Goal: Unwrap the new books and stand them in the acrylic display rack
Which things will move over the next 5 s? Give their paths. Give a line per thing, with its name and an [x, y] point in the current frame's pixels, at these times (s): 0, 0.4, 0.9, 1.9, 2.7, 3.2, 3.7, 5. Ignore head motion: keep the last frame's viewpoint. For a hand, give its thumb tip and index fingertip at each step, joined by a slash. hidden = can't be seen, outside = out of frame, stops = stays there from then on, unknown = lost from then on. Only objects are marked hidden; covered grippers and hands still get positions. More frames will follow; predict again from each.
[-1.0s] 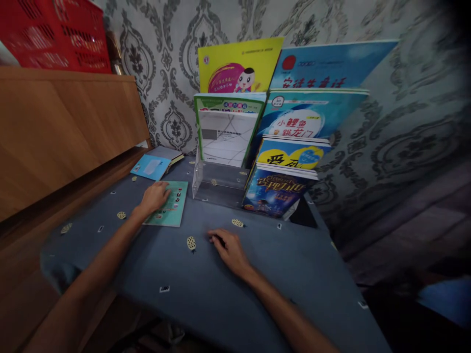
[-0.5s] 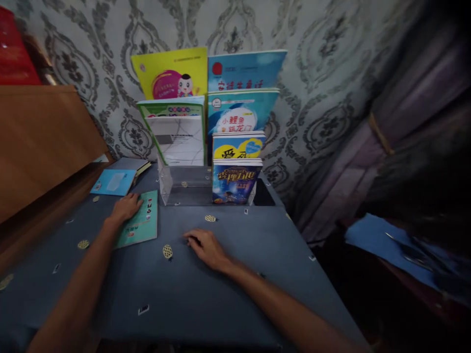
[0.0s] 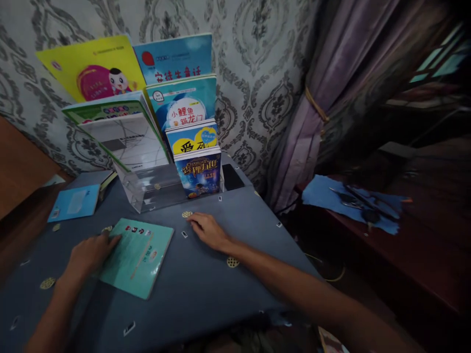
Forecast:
teal Journey to the West book: [143, 244] [173, 253] [210, 251] [210, 254] [200, 245] stops
right hand: [192, 222]/[183, 222] [207, 214]/[199, 210] [207, 216]/[203, 218] [222, 228]/[219, 227] [218, 223]/[212, 218] [177, 234]/[173, 216] [178, 234]/[174, 215] [207, 221]/[200, 214]

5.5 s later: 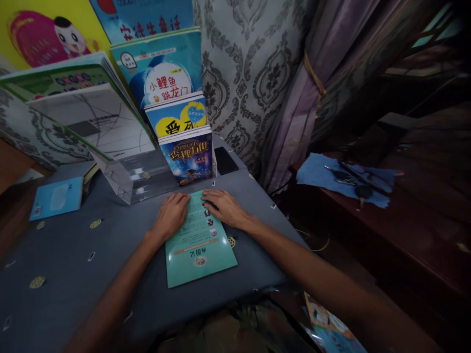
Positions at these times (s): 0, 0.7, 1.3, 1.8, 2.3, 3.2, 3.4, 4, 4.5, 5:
left hand: [186, 204]/[192, 198] [193, 196]/[198, 193] [193, 196]/[197, 193] [194, 196]/[197, 193] [197, 197]/[202, 194] [190, 198]/[203, 188] [190, 198]/[202, 188] [194, 200]/[205, 193] [195, 204]/[208, 199] [197, 210]/[209, 205]
right hand: [205, 204]/[199, 200] [206, 202]/[207, 188] [205, 202]/[205, 187] [207, 202]/[204, 180] [208, 202]/[205, 195] [204, 202]/[197, 195] [205, 202]/[197, 195] [208, 208]/[199, 202] [213, 214]/[203, 208] [214, 219]/[204, 213]

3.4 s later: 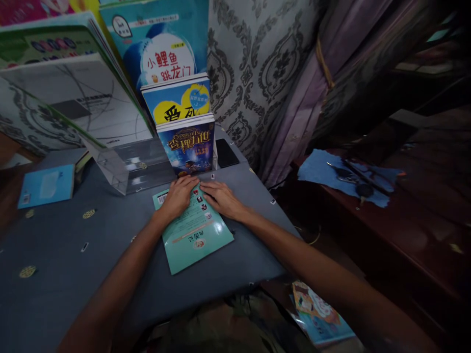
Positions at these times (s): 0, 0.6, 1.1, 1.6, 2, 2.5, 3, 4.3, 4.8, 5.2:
left hand: [188, 191]/[200, 181] [191, 192]/[203, 186] [192, 197]/[206, 192] [194, 204]/[207, 199] [196, 209]/[210, 205] [204, 222]/[216, 219] [204, 232]/[221, 230] [176, 295]/[192, 263] [171, 301]/[182, 272] [159, 284]/[178, 265]
right hand: [203, 195]/[195, 188] [206, 202]/[197, 195] [211, 208]/[201, 201] [212, 213]/[202, 207] [219, 223]/[207, 217] [228, 235]/[215, 229] [233, 248]/[218, 238] [232, 266]/[218, 245] [193, 289]/[177, 269] [202, 274]/[188, 260]

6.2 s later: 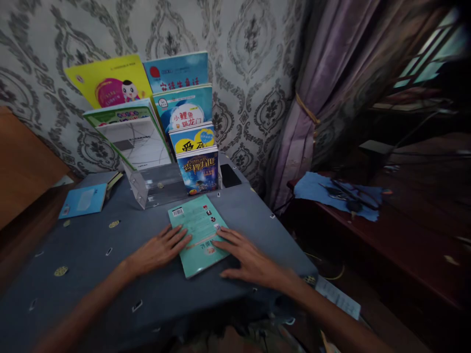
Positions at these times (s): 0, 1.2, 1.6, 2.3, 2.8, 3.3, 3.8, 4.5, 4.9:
left hand: [178, 248]/[194, 240] [170, 219]/[172, 218] [184, 211]/[186, 203] [183, 212]/[184, 204] [192, 217]/[195, 209] [207, 222]/[209, 214] [222, 268]/[233, 255] [166, 261]/[175, 253] [210, 244]/[205, 231]
right hand: [221, 278]/[211, 242] [216, 211]/[214, 207] [189, 215]/[183, 205] [208, 205]/[204, 198] [225, 215]/[214, 211] [239, 255]/[225, 249] [242, 262]/[228, 259] [226, 281]/[212, 282] [225, 247]/[213, 247]

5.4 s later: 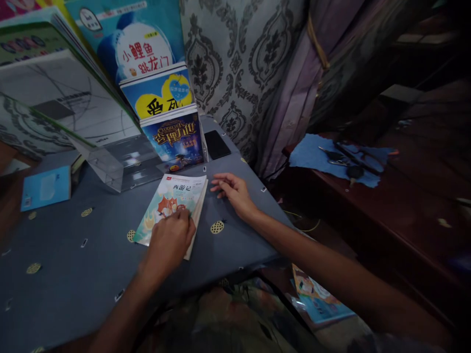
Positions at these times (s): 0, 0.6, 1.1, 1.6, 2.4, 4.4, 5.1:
teal Journey to the West book: [174, 213] [173, 211] [179, 214] [181, 215] [188, 216] [172, 208] [172, 211]
left hand: [188, 219]/[187, 217] [198, 226]/[192, 217] [167, 214]/[163, 199] [150, 207]/[149, 198] [164, 203]/[163, 200] unknown
right hand: [217, 180]/[213, 177] [210, 191]/[201, 184] [199, 201]/[196, 187] [197, 192]/[192, 182] [190, 197]/[191, 181] [186, 188]/[184, 193] [183, 192]/[181, 195]

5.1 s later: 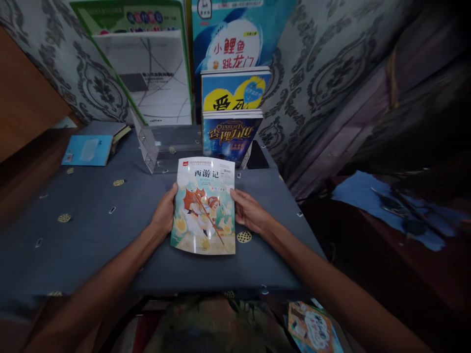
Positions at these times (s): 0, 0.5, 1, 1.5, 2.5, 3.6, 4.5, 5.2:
teal Journey to the West book: [205, 206] [205, 204] [205, 204] [204, 203] [197, 175] [197, 177] [199, 179] [184, 175]
left hand: [180, 181]/[194, 184] [177, 180]/[187, 180] [176, 181]/[188, 180] [174, 180]/[185, 180] [172, 176]/[176, 166] [178, 182]/[178, 170] [177, 182]/[179, 169] [166, 181]/[168, 172]
right hand: [225, 190]/[217, 193] [225, 203]/[216, 189] [227, 203]/[217, 186] [226, 208]/[217, 185] [219, 187]/[216, 167] [218, 188]/[217, 169] [220, 186]/[218, 169] [205, 179]/[202, 162]

